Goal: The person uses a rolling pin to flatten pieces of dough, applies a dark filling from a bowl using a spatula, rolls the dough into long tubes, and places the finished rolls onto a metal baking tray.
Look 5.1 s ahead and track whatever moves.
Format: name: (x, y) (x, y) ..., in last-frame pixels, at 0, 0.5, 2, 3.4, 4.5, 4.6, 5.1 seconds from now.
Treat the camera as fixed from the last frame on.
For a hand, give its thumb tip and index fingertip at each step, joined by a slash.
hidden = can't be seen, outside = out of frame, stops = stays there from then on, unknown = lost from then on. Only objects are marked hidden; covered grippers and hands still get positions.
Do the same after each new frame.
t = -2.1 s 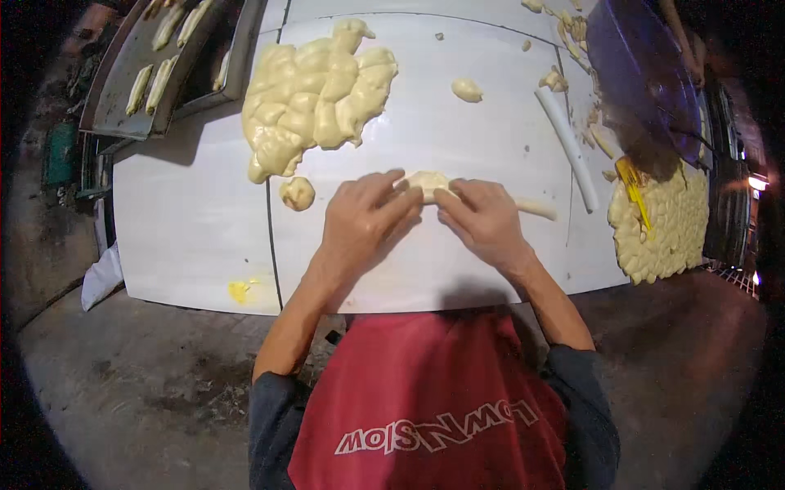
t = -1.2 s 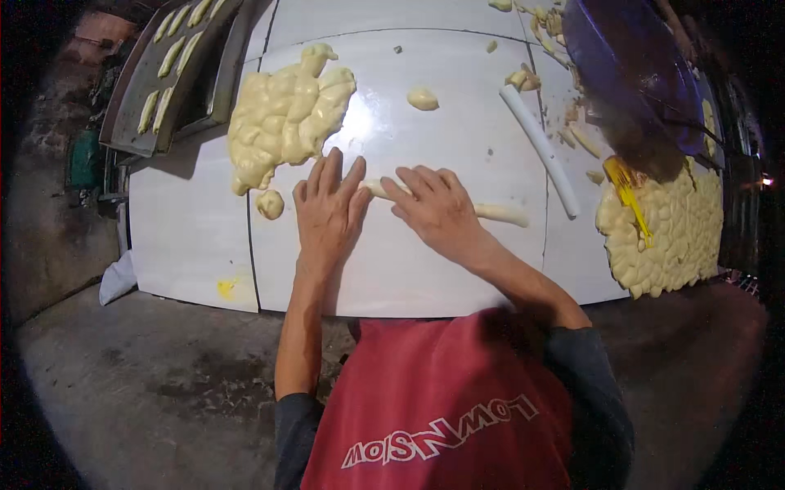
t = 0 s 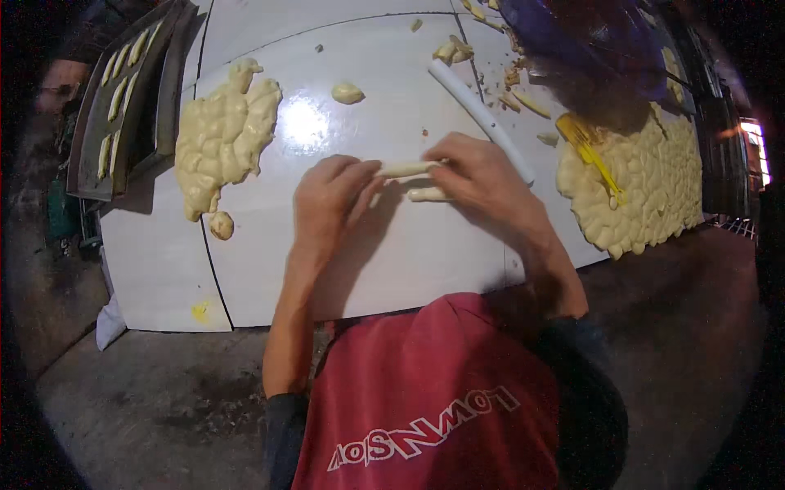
rolled dough tube: (407, 169) (448, 181) (97, 153) (91, 162) stops
rolled dough tube: (435, 194) (448, 193) (100, 153) (95, 163) stops
left hand: (370, 179)/(371, 161) (419, 198)/(422, 174) (102, 171)/(97, 167) (183, 360)/(175, 349) (220, 207)/(213, 184) (230, 170)/(224, 145) (260, 108)/(264, 95)
right hand: (434, 172)/(427, 166) (463, 201)/(466, 179) (104, 135)/(99, 135) (389, 241)/(396, 205) (348, 141)/(365, 117) (301, 106)/(317, 89) (280, 81)/(291, 82)

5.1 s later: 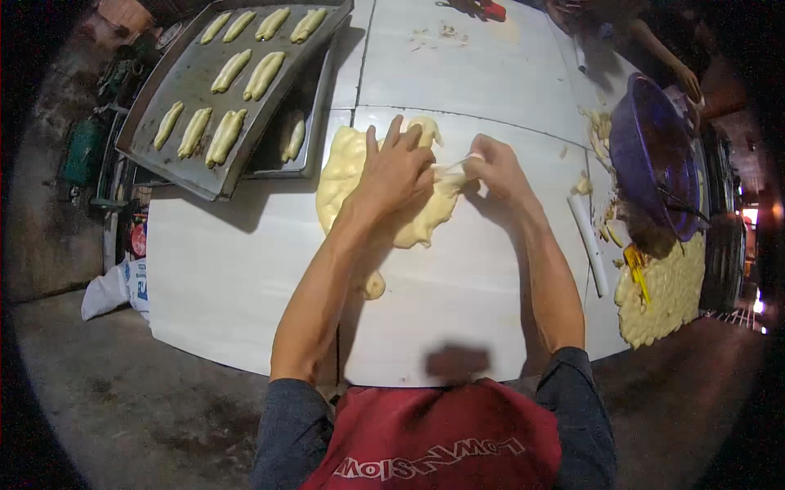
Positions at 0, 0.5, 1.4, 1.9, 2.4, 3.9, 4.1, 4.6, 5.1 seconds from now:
piece of dough: (451, 178) (478, 172) (498, 193) (497, 274) (470, 310) stops
white rolling pin: (591, 244) (591, 244) (591, 244) (591, 244) (591, 244) (471, 321) (473, 298) (472, 285) (471, 342)
left hand: (427, 172)/(426, 158) (432, 178)/(433, 163) (460, 181)/(467, 175) (468, 215)/(460, 175) (468, 352)/(473, 319) (444, 330)/(431, 295) (445, 286)/(429, 249) (454, 258)/(439, 209) (452, 342)/(441, 312)
right hand: (465, 161)/(466, 163) (486, 155)/(479, 156) (497, 198)/(490, 198) (496, 279)/(489, 263) (481, 309)/(497, 281) (487, 324)/(486, 294) (488, 279)/(495, 246) (490, 303)/(493, 267) (482, 347)/(482, 323)

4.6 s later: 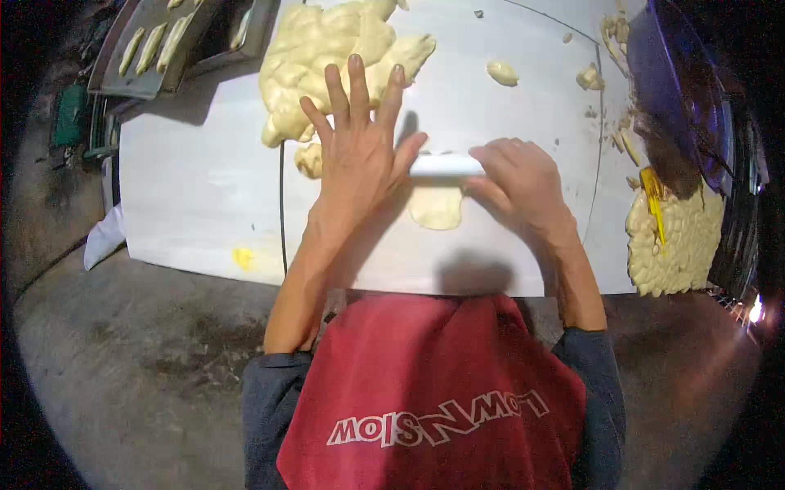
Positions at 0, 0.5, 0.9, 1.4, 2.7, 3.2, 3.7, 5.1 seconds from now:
piece of dough: hidden hidden hidden hidden (418, 49) (450, 58) (539, 208) (515, 206)
white rolling pin: (442, 165) (442, 238) (441, 185) (438, 134) (540, 131) stops
left hand: (421, 134)/(395, 70) (421, 240)/(406, 199) (414, 178)/(387, 132) (413, 74)/(392, 27) (408, 70)/(371, 14) (408, 76)/(409, 45) (410, 81)/(405, 34) (514, 257)/(519, 211)
right hand: (468, 193)/(472, 148) (461, 252)/(459, 219) (466, 179)/(471, 137) (467, 160)/(461, 125) (425, 35)/(417, 29) (446, 70)/(449, 64) (529, 211)/(531, 188) (516, 259)/(523, 201)

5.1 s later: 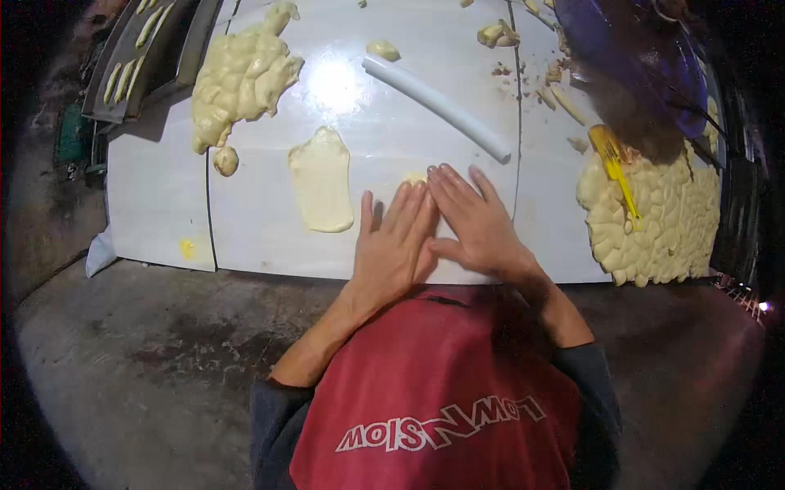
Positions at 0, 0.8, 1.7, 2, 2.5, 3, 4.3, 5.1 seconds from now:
piece of dough: (420, 185) (428, 168) stops
white rolling pin: (442, 105) (432, 118) (435, 149) (438, 192) (433, 192) (429, 120) (529, 102) (529, 102)
left hand: (434, 243)/(427, 190) (425, 240)/(410, 189) (416, 117)/(396, 60) (414, 171)/(402, 127) (415, 213)/(394, 169) (391, 64)/(369, 29) (446, 261)/(421, 201) (338, 175)/(313, 126)
right hand: (426, 241)/(428, 179) (469, 144)/(468, 112) (452, 167)/(448, 125) (452, 199)/(450, 155) (448, 212)/(440, 169) (443, 70)/(456, 35) (440, 263)/(441, 202) (327, 199)/(322, 130)

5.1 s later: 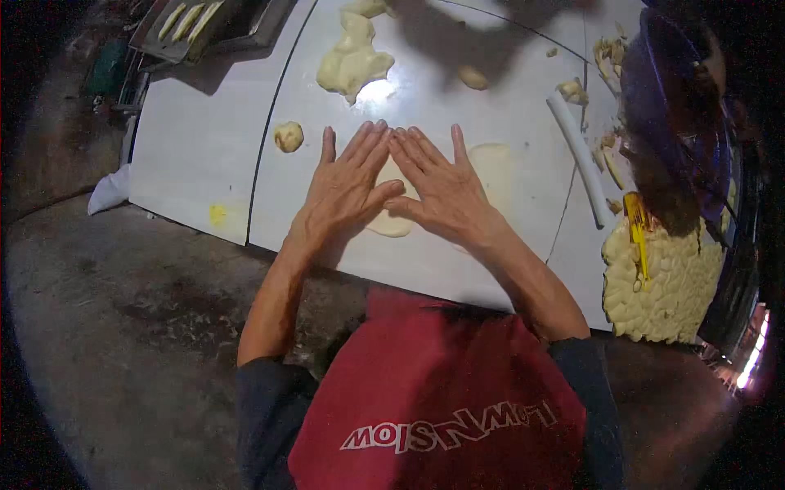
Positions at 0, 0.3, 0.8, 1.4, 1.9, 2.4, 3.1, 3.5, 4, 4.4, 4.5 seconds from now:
yellow spatula: (638, 230) (638, 230) (642, 236) (704, 190) (655, 135) (669, 136) (568, 204) (537, 216) (533, 233) (534, 222) (530, 224)
left hand: (399, 183)/(383, 129) (386, 190)/(374, 137) (374, 196)/(334, 160) (355, 220)/(305, 195) (341, 222)/(288, 203) (336, 223)/(297, 204) (357, 220)/(314, 199) (363, 222)/(318, 199) unknown
right hand: (386, 203)/(395, 136) (410, 208)/(413, 156) (640, 253)/(650, 243) (702, 212)/(705, 204) (656, 144)/(654, 140) (670, 145)/(664, 154) (583, 211)/(583, 214) (548, 227)/(562, 229) (548, 245)/(557, 246) (543, 235)/(551, 236) (540, 238)/(549, 239)

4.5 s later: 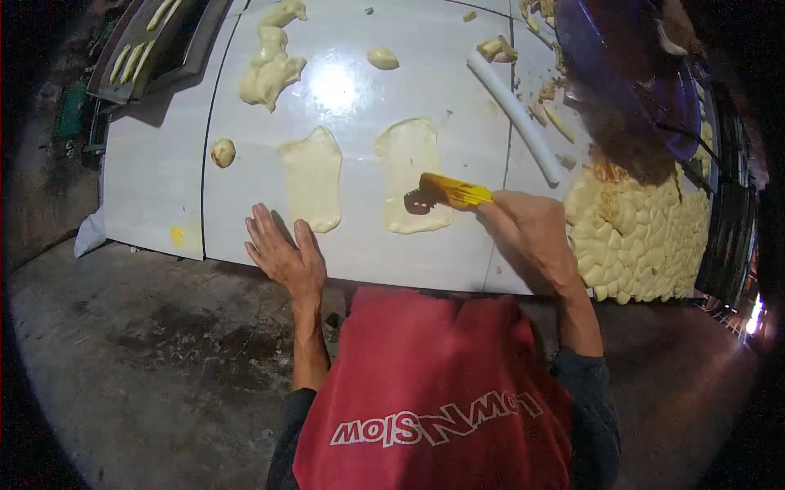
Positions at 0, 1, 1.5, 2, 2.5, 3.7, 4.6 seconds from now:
yellow spatula: (467, 194) (605, 76) (627, 84) (471, 126) (351, 174) (433, 161) (657, 149)
left hand: (302, 220)/(261, 204) (291, 221)/(255, 209) (292, 221)/(257, 207) (312, 216)/(270, 198) (321, 222)/(280, 198) (322, 217)/(287, 187) (304, 222)/(274, 200)
right hand: (484, 208)/(497, 207) (614, 88)/(615, 91) (636, 96)/(638, 114) (497, 130)/(505, 140) (376, 182)/(394, 177) (448, 179)/(448, 197) (663, 182)/(649, 182)

